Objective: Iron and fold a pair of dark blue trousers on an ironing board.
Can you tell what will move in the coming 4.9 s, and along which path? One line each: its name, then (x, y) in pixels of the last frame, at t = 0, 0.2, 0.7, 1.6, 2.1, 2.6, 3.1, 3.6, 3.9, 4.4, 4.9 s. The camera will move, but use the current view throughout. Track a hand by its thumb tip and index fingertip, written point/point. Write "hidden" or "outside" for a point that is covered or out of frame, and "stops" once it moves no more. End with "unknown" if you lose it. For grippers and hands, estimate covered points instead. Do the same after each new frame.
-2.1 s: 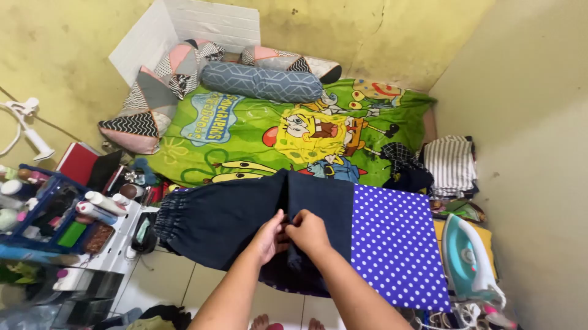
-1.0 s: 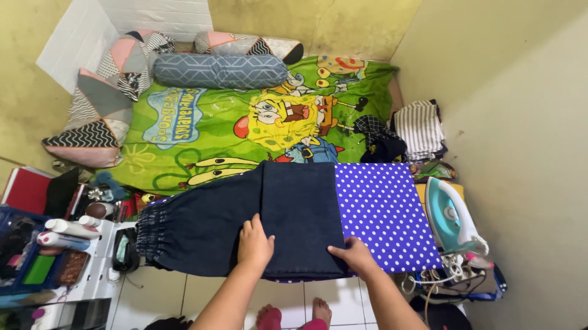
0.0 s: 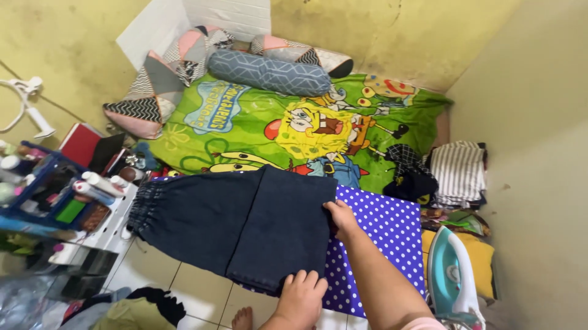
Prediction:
dark blue trousers: (241, 225) (250, 227) (282, 239) (277, 229) stops
teal and white iron: (452, 277) (452, 277) (452, 277) (452, 277) (452, 277) (452, 277) (449, 266) (387, 266) (329, 283) (322, 283) (356, 286)
left hand: (319, 297)/(321, 288) (333, 299)/(334, 294) (368, 321)/(371, 317) (318, 270)/(316, 239) (376, 237)/(385, 215) (379, 225)/(383, 192) (287, 262)/(275, 247) (286, 277)/(279, 267) (271, 268)/(271, 262) (278, 267)/(268, 261) (277, 275)/(273, 266)
right hand: (324, 203)/(322, 204) (335, 203)/(332, 200) (369, 218)/(367, 217) (332, 283)/(355, 256) (320, 277)/(346, 253) (336, 278)/(363, 249) (451, 258)/(468, 261) (380, 262)/(396, 246) (317, 288)/(332, 273) (307, 288)/(321, 274) (344, 290)/(361, 279)

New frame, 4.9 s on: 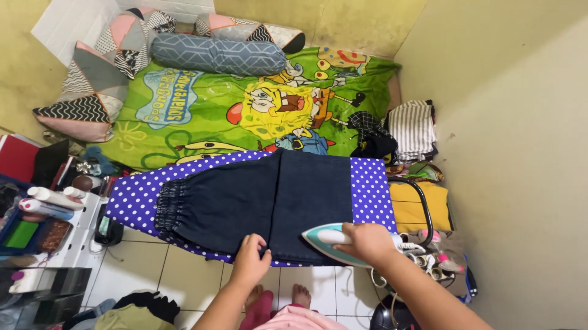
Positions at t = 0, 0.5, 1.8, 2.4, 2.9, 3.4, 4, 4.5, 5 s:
teal and white iron: (345, 244) (309, 228) (308, 202) (304, 174) (324, 174) (307, 167) (340, 168) (306, 183) (336, 209)
left hand: (268, 250)/(263, 243) (285, 278)/(290, 256) (291, 288)/(295, 252) (296, 286)/(296, 254) (297, 282)/(293, 254) (298, 263)/(285, 218) (296, 262)/(284, 217) (288, 256)/(284, 217) (285, 254)/(282, 218)
right hand: (335, 249)/(349, 236) (298, 231)/(310, 218) (298, 198)/(309, 189) (293, 174)/(306, 164) (313, 172)/(326, 163) (296, 166)/(310, 158) (333, 164)/(343, 156) (295, 183)/(304, 173) (327, 204)/(337, 195)

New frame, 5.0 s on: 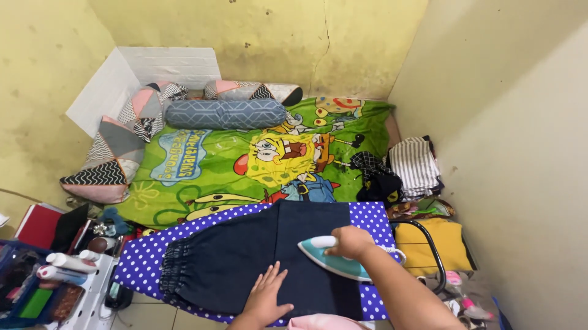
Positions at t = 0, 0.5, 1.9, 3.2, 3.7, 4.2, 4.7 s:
teal and white iron: (336, 258) (300, 264) (331, 304) (310, 329) (327, 324) (326, 311) (325, 290)
left hand: (290, 308)/(285, 270) (275, 307)/(259, 283) (242, 303)/(260, 279) (238, 307)/(257, 283) (238, 308)/(256, 280) (258, 314)/(252, 276) (277, 317)/(253, 275)
right hand: (326, 253)/(336, 243) (287, 267)/(296, 254) (323, 310)/(332, 294) outside/(307, 320) outside/(328, 315) (310, 312)/(321, 297) (312, 289)/(324, 278)

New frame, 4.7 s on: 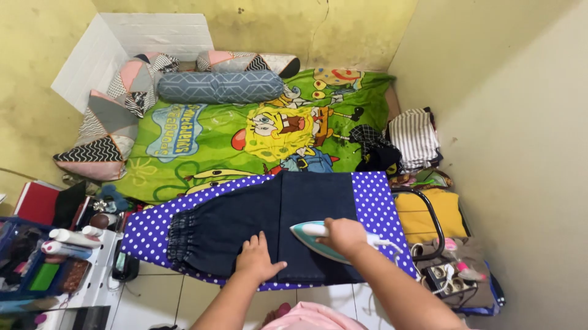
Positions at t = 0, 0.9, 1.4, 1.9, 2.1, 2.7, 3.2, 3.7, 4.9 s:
teal and white iron: (329, 241) (326, 213) (312, 197) (334, 188) (313, 185) (330, 180) (317, 183) (314, 181) (324, 192)
left hand: (284, 267)/(259, 231) (261, 250)/(264, 235) (261, 253)/(263, 233) (265, 253)/(268, 231) (266, 253)/(270, 231) (272, 260)/(270, 233) (277, 261)/(273, 234) (271, 259)/(272, 234) (280, 269)/(270, 228)
right hand: (317, 241)/(328, 231) (315, 211)/(325, 202) (302, 198)/(312, 189) (325, 188)/(335, 180) (306, 187)/(315, 177) (321, 179)/(328, 170) (310, 188)/(318, 178) (306, 179)/(315, 170) (312, 191)/(322, 185)

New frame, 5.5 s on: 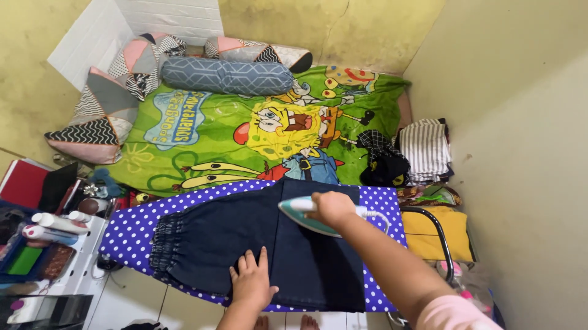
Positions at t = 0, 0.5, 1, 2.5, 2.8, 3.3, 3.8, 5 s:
teal and white iron: (314, 215) (312, 231) (312, 235) (319, 296) (317, 298) (354, 294) (363, 241) (319, 273)
left hand: (276, 290)/(261, 246) (275, 292)/(261, 249) (274, 292)/(262, 250) (249, 276)/(262, 247) (260, 271)/(261, 247) (290, 298)/(294, 264) (316, 324)/(329, 305) (252, 297)/(228, 277)
right hand: (304, 221)/(314, 208) (306, 238)/(311, 223) (300, 228)/(312, 220) (313, 313)/(316, 292) (303, 300)/(316, 287) (351, 276)/(365, 278) (362, 223)/(375, 223) (310, 280)/(317, 263)

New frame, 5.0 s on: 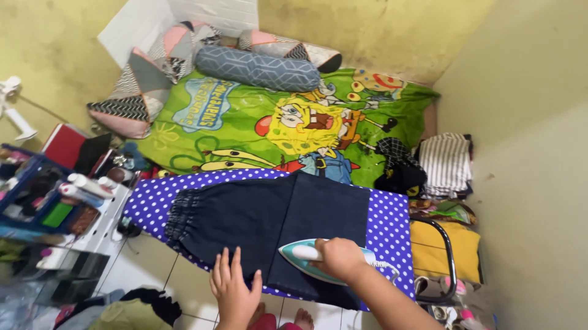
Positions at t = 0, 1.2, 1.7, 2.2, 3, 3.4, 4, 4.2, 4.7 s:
teal and white iron: (321, 260) (306, 251) (318, 226) (317, 214) (257, 194) (284, 197) (261, 236) (240, 237) (249, 242)
left hand: (256, 273)/(236, 251) (260, 262)/(242, 230) (280, 286)/(285, 271) (277, 287)/(279, 275) (259, 282)/(252, 257) (258, 280)/(252, 256) (239, 267)/(239, 263) (189, 246)/(170, 239) (190, 230)/(170, 226)
right hand: (312, 265)/(320, 251) (292, 248)/(304, 240) (307, 217)/(320, 210) (307, 210)/(317, 202) (246, 193)/(255, 182) (272, 192)/(283, 180) (250, 236)/(262, 223) (227, 235)/(240, 224) (235, 240)/(246, 229)

